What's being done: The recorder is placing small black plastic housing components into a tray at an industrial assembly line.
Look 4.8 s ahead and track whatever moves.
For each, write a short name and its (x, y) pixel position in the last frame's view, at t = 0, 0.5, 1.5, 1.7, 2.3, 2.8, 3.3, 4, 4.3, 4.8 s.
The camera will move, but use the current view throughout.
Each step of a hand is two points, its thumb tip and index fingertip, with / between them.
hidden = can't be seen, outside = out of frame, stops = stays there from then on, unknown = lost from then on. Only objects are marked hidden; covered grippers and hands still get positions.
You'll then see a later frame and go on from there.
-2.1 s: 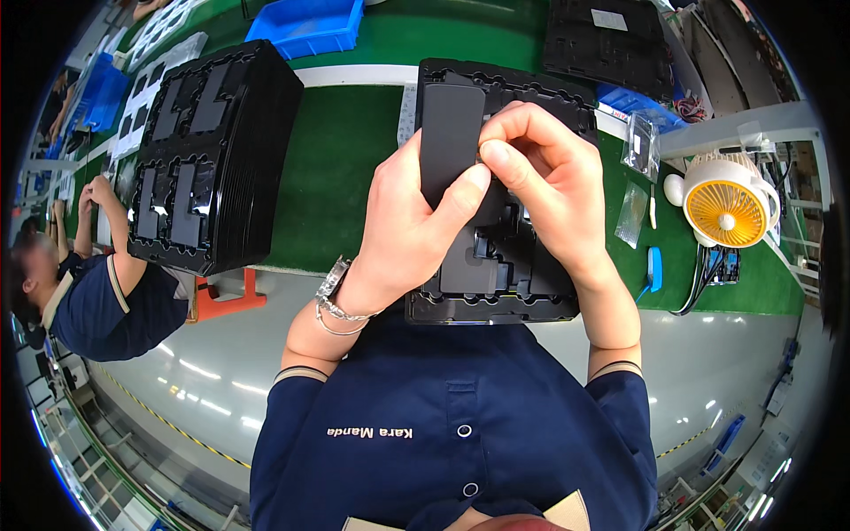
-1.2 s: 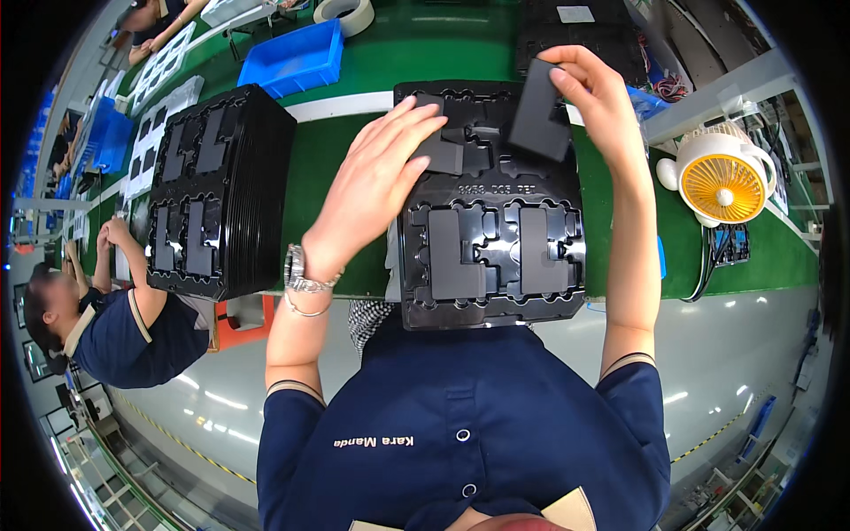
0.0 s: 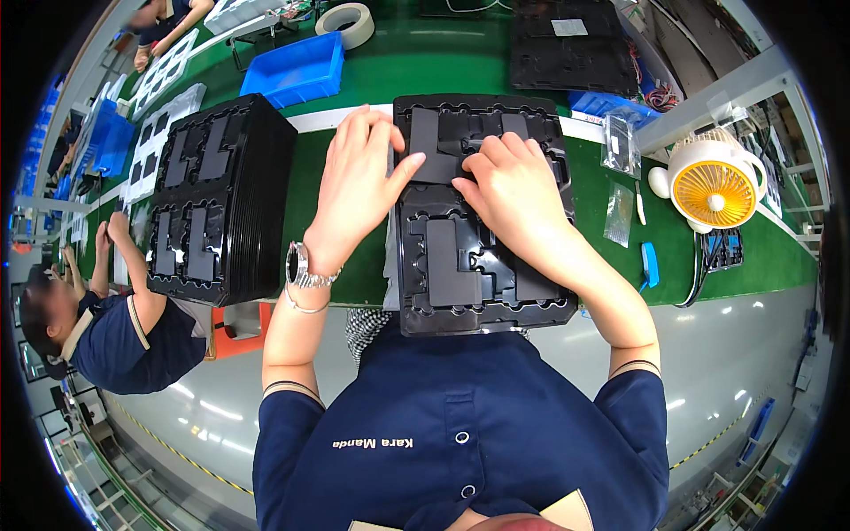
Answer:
black L-shaped plastic housing: (446, 268) (446, 268) (441, 268) (440, 270) (388, 221) (396, 218) (394, 219) (409, 250) (399, 255) (442, 260)
black L-shaped plastic housing: (535, 283) (535, 283) hidden hidden hidden hidden hidden hidden hidden (530, 264)
left hand: (411, 157)/(392, 144) (425, 166)/(404, 162) (412, 193)/(410, 162) (414, 238)/(411, 202) (419, 224)/(422, 219) (430, 230)/(434, 213) (433, 231)/(431, 209) (420, 219)/(451, 258) (421, 221)/(439, 262) (432, 276)/(418, 222)
right hand: (464, 187)/(481, 178) (473, 190)/(481, 175) (461, 244)/(467, 223) (452, 237)/(463, 221) (437, 193)/(437, 199) (436, 214)/(442, 207) (434, 209)/(434, 208) (444, 191)/(439, 178) (451, 194)/(460, 194) (542, 230)/(550, 216)

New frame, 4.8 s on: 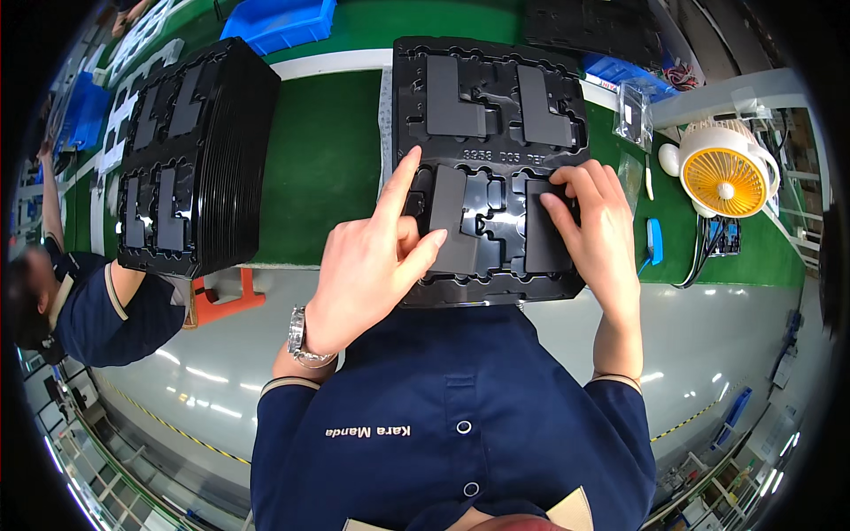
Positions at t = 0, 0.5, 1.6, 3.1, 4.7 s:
black L-shaped plastic housing: (542, 232) (456, 181) (443, 172) (574, 207) (535, 235)
left hand: (431, 238)/(417, 176) (476, 198)/(472, 174) (460, 198)/(457, 163) (435, 247)/(454, 203) (121, 213)/(114, 206)
right hand: (555, 195)/(566, 181) (481, 145)/(488, 126) (474, 172)/(473, 172) (599, 163)/(584, 142) (519, 136)/(509, 128)

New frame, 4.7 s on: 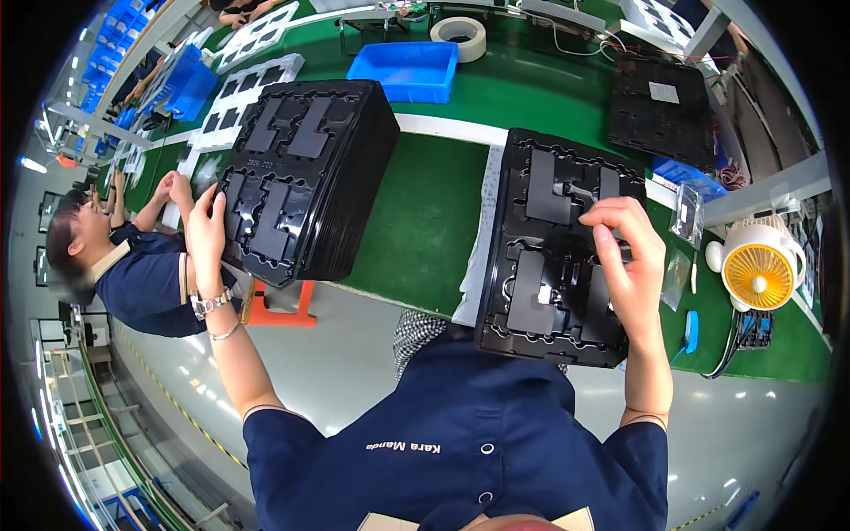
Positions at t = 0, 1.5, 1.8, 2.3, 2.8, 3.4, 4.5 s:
black molded plastic tray: (279, 170) (567, 246) stops
black L-shaped plastic housing: (263, 127) (501, 217) (511, 223) (517, 227) (514, 259) (529, 177) hidden
black L-shaped plastic housing: (309, 130) (309, 130) (309, 130) (309, 130) (309, 130) (603, 203) (537, 208)
left hand: (219, 195)/(212, 186) (523, 227)/(521, 223) (533, 234)/(528, 217) (538, 241)/(533, 216) (529, 220)/(547, 269) (525, 196)/(517, 156) (560, 223)/(557, 208)
right hand: (598, 229)/(592, 221) (531, 218)/(530, 219) (535, 225)/(540, 218) (540, 224)/(536, 224) (552, 213)/(554, 216) (611, 172)/(621, 175) (569, 213)/(572, 208)

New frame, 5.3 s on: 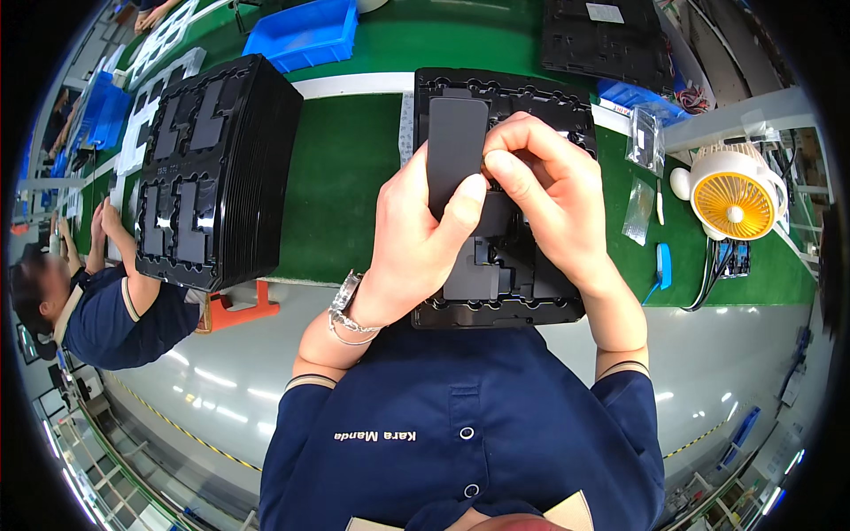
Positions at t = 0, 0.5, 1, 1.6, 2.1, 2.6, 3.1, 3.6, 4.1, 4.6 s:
black L-shaped plastic housing: (458, 162) (471, 200) (561, 133) (553, 144) stops
black L-shaped plastic housing: (467, 276) (467, 276) (467, 276) (463, 262) (440, 224) (471, 241) (475, 239) (473, 288) (447, 265) (458, 222)
black L-shaped plastic housing: (551, 276) (551, 276) (551, 276) (551, 276) (551, 276) hidden hidden hidden (550, 258) (503, 271)
left hand: (483, 179)/(474, 158) (466, 162)/(490, 224) (453, 234)/(468, 204) (434, 237)/(430, 206) (469, 240)/(467, 226) (491, 253)/(486, 216) (492, 256)/(489, 222) (498, 262)/(494, 319) (429, 279)/(434, 225) (517, 298)/(513, 252)
right hand: (486, 160)/(488, 158) (503, 144)/(501, 136) (571, 98)/(563, 81) (481, 230)/(489, 214) (492, 208)/(494, 189) (495, 240)/(507, 239) (502, 239)/(501, 236) (517, 235)/(526, 237) (570, 221)/(576, 214) (517, 251)/(539, 226)

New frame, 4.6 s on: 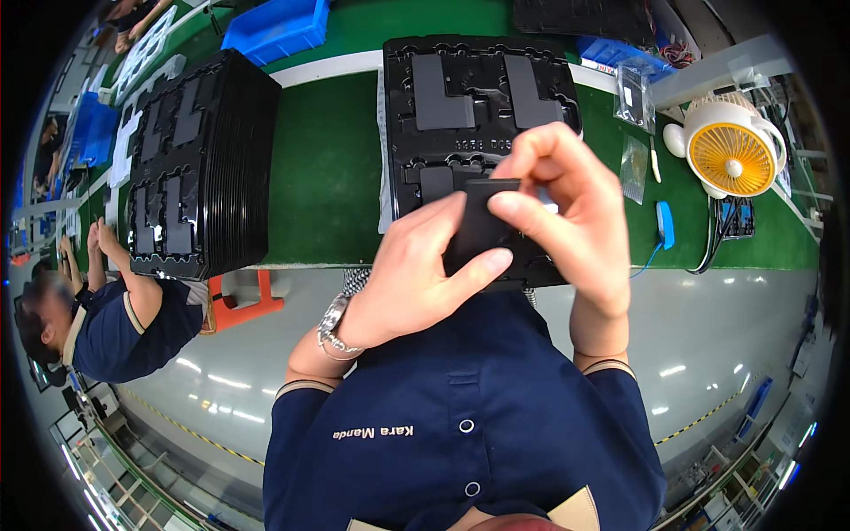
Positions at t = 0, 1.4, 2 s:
black L-shaped plastic housing: (486, 228) (465, 217) (488, 237)
left hand: (504, 256)/(496, 209) (476, 217)/(485, 220) (482, 232)/(464, 226)
right hand: (495, 201)/(516, 174) (494, 200)/(494, 189) (518, 196)/(496, 160)

